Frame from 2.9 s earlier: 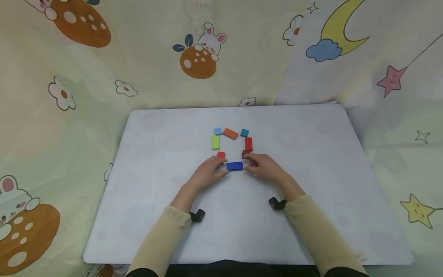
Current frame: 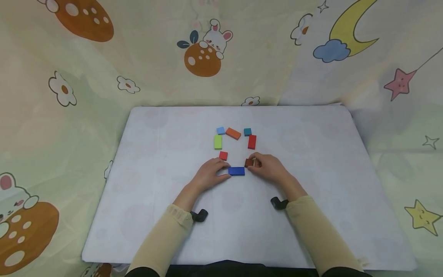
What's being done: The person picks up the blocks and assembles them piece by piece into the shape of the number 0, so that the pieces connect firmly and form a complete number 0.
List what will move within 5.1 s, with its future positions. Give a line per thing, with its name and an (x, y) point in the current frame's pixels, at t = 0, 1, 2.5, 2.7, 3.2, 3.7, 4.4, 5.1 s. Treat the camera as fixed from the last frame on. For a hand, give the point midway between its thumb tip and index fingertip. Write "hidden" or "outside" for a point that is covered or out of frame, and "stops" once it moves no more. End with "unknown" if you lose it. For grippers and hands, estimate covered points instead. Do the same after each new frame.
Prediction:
red square block: (224, 155) (223, 156) (222, 161) stops
left hand: (232, 172) (225, 159) (222, 163) stops
right hand: (251, 166) (251, 167) (251, 167) (251, 167) (250, 167) (250, 166) (257, 143) (254, 140)

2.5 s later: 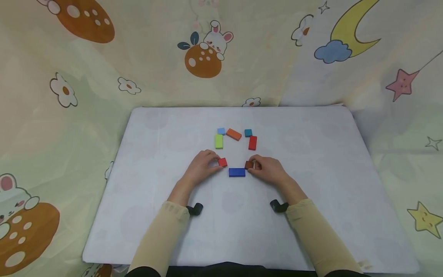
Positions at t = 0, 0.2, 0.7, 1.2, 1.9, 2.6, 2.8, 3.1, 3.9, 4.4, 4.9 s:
red rectangular block: (253, 143) (253, 143) (253, 143) (253, 143) (252, 143) (252, 142) (252, 142) (252, 145) (248, 152) stops
right hand: (251, 168) (251, 168) (251, 168) (251, 167) (257, 144) (255, 141) (255, 141) (254, 144) (252, 154) stops

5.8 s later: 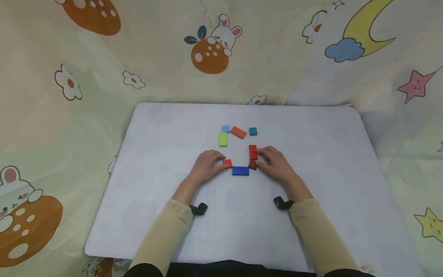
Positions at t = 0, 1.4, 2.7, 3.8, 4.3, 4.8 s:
lime green rectangular block: (223, 139) (224, 140) (227, 150) stops
left hand: (228, 163) (224, 139) (227, 151) (230, 166) (227, 153) (227, 152)

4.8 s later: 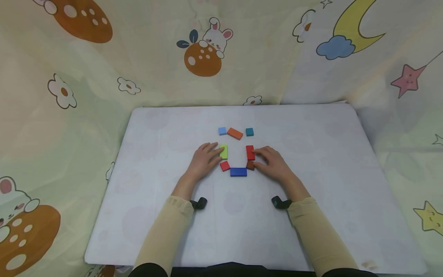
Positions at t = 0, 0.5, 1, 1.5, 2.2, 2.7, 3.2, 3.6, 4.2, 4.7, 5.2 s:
teal square block: (250, 132) (250, 132) (250, 132) (250, 132) (249, 132) (247, 139) stops
right hand: (254, 158) (255, 158) (258, 141) (255, 131) (254, 132) (252, 138) (250, 140) (250, 140) (250, 142) (251, 147) (251, 147)

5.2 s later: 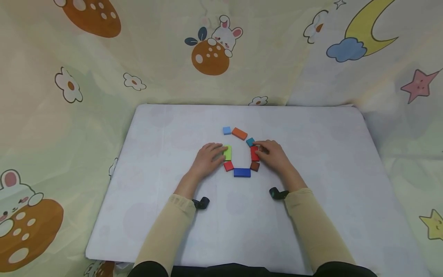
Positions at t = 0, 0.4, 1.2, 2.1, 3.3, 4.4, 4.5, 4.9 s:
light blue square block: (227, 130) (227, 130) (228, 130) (229, 141) stops
left hand: (227, 152) (223, 137) (226, 131) (228, 140) (230, 146) (230, 148) unknown
right hand: (256, 148) (257, 148) (257, 148) (257, 148) (257, 148) (248, 132) (245, 132) (243, 135)

